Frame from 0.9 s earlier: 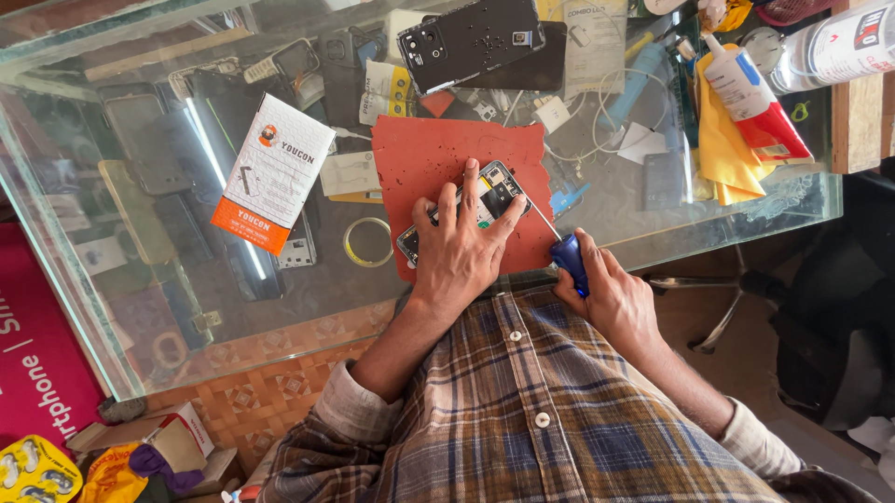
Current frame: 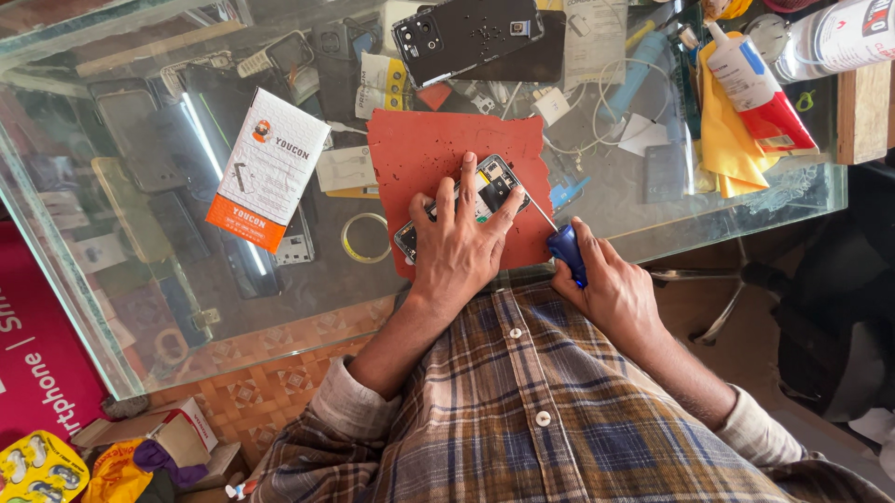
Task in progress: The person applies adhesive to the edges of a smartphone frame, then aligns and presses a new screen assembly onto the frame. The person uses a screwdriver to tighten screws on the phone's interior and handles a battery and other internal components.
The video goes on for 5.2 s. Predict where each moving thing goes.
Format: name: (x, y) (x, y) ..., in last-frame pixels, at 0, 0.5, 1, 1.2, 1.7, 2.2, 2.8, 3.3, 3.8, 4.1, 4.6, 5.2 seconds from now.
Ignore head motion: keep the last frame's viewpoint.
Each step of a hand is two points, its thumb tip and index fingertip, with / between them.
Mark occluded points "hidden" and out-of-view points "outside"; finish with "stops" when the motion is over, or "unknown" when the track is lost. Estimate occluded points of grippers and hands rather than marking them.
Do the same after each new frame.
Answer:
blue-handled screwdriver tool: (565, 249) (562, 243) (560, 241) (560, 241) (557, 236) (558, 235) (559, 233) (558, 232) (563, 228) (567, 222) (585, 191) (597, 175)
left hand: (501, 225)/(519, 187) (503, 224)/(517, 185) (506, 224)/(515, 184) (506, 224)/(517, 183) (504, 222)/(513, 181) (506, 220)/(513, 176) (509, 220)/(520, 178) stops
right hand: (558, 266)/(579, 217) (556, 263)/(577, 212) (555, 259)/(576, 208) (554, 259)/(576, 208) (552, 256)/(570, 205) (552, 253)/(571, 202) (552, 253)/(569, 199) (551, 251)/(568, 198) (556, 248)/(574, 197) (561, 245)/(576, 187) (585, 214)/(580, 151) (598, 198)/(591, 136)

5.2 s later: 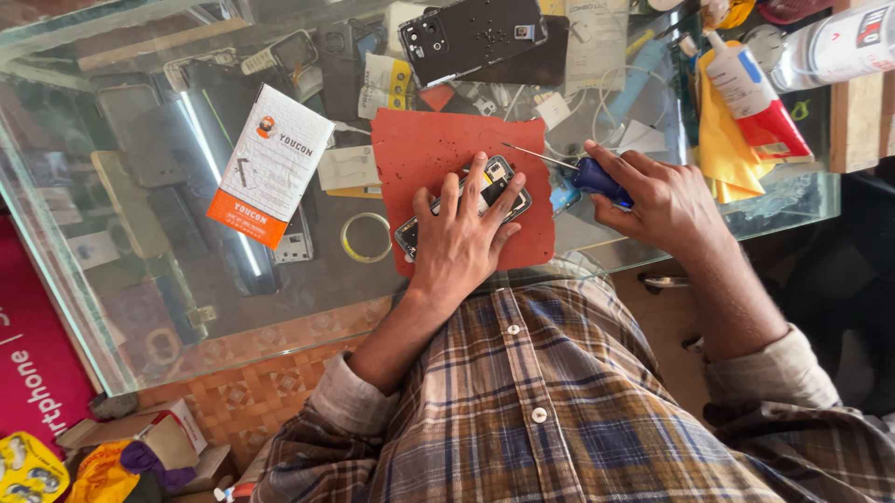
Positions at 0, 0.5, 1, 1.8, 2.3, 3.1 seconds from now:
blue-handled screwdriver tool: (596, 179) (531, 216) (457, 246) (462, 266) (495, 255) (495, 268)
red and white adhesive tube: (754, 103) (754, 103) (744, 91) (770, 89) stops
small white scrap: hidden hidden hidden (627, 143) (544, 203) (655, 156)
left hand: (516, 225)/(522, 175) (519, 219)/(521, 173) (473, 203)/(478, 209) (491, 223)/(496, 242) (509, 248)/(504, 253) (506, 266)/(500, 277)
right hand: (596, 202)/(590, 141) (528, 252)/(543, 190) (727, 111)/(773, 65) (634, 135)/(661, 121) (551, 213)/(542, 204) (666, 172)/(662, 166)

